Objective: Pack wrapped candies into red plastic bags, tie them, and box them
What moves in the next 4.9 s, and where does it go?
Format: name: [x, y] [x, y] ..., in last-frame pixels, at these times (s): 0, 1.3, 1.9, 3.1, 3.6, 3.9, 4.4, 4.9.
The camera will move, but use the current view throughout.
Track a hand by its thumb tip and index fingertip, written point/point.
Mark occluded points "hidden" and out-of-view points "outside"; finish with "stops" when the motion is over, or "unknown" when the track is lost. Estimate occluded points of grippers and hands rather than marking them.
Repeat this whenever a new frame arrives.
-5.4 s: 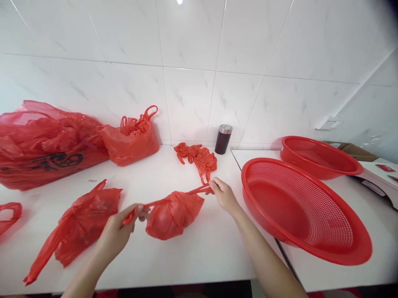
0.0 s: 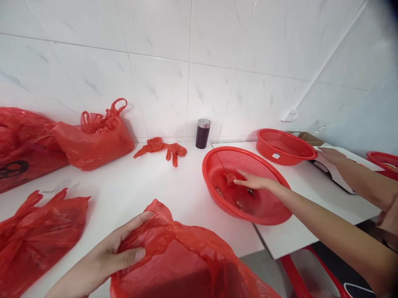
red plastic bag: [183, 261] [187, 231] [183, 242] [158, 246] [169, 247] [172, 219] [167, 207] [157, 195]
red plastic colander: [246, 184] [249, 166] stops
handful of red wrapped candies: [231, 179] [187, 222] [187, 222] [187, 222] [174, 226] [173, 219] hidden hidden
left hand: [145, 240]/[152, 211] [158, 216]/[146, 190] [140, 230]/[136, 198] [125, 221]/[119, 219] [114, 238]/[108, 254] unknown
right hand: [232, 179]/[235, 167] [198, 197]/[189, 182] [234, 196]/[231, 193] [245, 215]/[228, 198] [217, 270]/[210, 212] [238, 189]/[232, 175] [208, 134]/[211, 125] [138, 154]/[139, 143]

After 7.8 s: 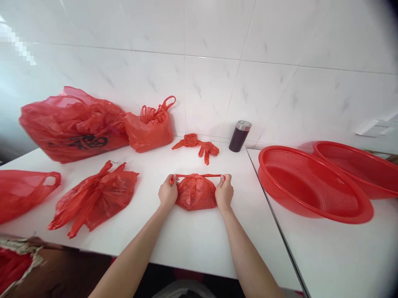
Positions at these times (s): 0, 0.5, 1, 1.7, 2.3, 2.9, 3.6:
red plastic bag: [196, 192] [201, 197] [67, 160] [67, 178] stops
red plastic bag: [208, 150] [208, 150] [208, 150] [208, 150] [209, 179] [205, 198] [200, 187]
left hand: [174, 176]/[176, 180] [197, 179]/[195, 181] [74, 144]/[64, 146] [144, 159]/[143, 158] [190, 179]/[189, 189] [190, 187]/[190, 202] [160, 179]/[172, 176]
right hand: [223, 177]/[220, 179] [228, 175]/[225, 174] [218, 176]/[219, 176] [203, 169]/[203, 166] [250, 187]/[248, 188] [219, 198]/[213, 194] [249, 202]/[232, 182]

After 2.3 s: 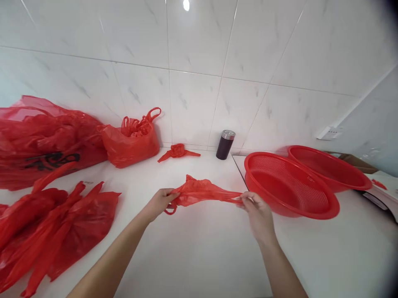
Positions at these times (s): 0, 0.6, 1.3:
red plastic bag: [200, 191] [198, 213] [192, 201]
left hand: [181, 195]/[180, 205] [182, 204]/[182, 222] [147, 198]/[160, 192]
right hand: [242, 197]/[240, 198] [212, 211]/[206, 208] [242, 212]/[224, 192]

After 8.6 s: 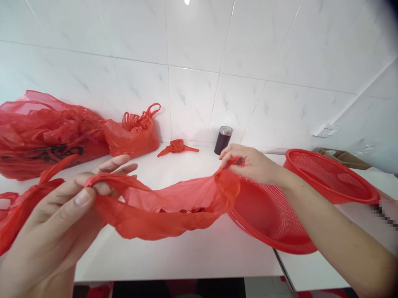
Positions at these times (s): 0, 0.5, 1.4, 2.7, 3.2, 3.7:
red plastic bag: [168, 209] [175, 224] [163, 213] [165, 222] [173, 209] [170, 209]
right hand: [231, 167]/[225, 169] [223, 164]/[218, 162] [179, 229]/[177, 228] [182, 193]/[177, 193] [190, 187]/[187, 188] [199, 183]/[195, 183]

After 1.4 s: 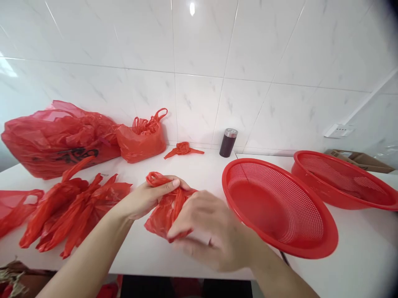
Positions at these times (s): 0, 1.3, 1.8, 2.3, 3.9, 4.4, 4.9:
red plastic bag: [169, 211] [171, 221] [179, 209] [176, 209] [123, 210] stops
red plastic bag: [183, 149] [183, 149] [183, 149] [183, 149] [183, 149] [178, 160] [199, 205]
left hand: [181, 182]/[186, 190] [151, 207]/[157, 207] [159, 197]/[163, 197] [149, 203]/[152, 204] [177, 213]/[180, 207] unknown
right hand: [184, 221]/[182, 219] [187, 192]/[183, 193] [195, 188]/[192, 189] [204, 184]/[200, 183] [185, 163]/[182, 158] [179, 164]/[178, 165] [214, 191]/[209, 188]

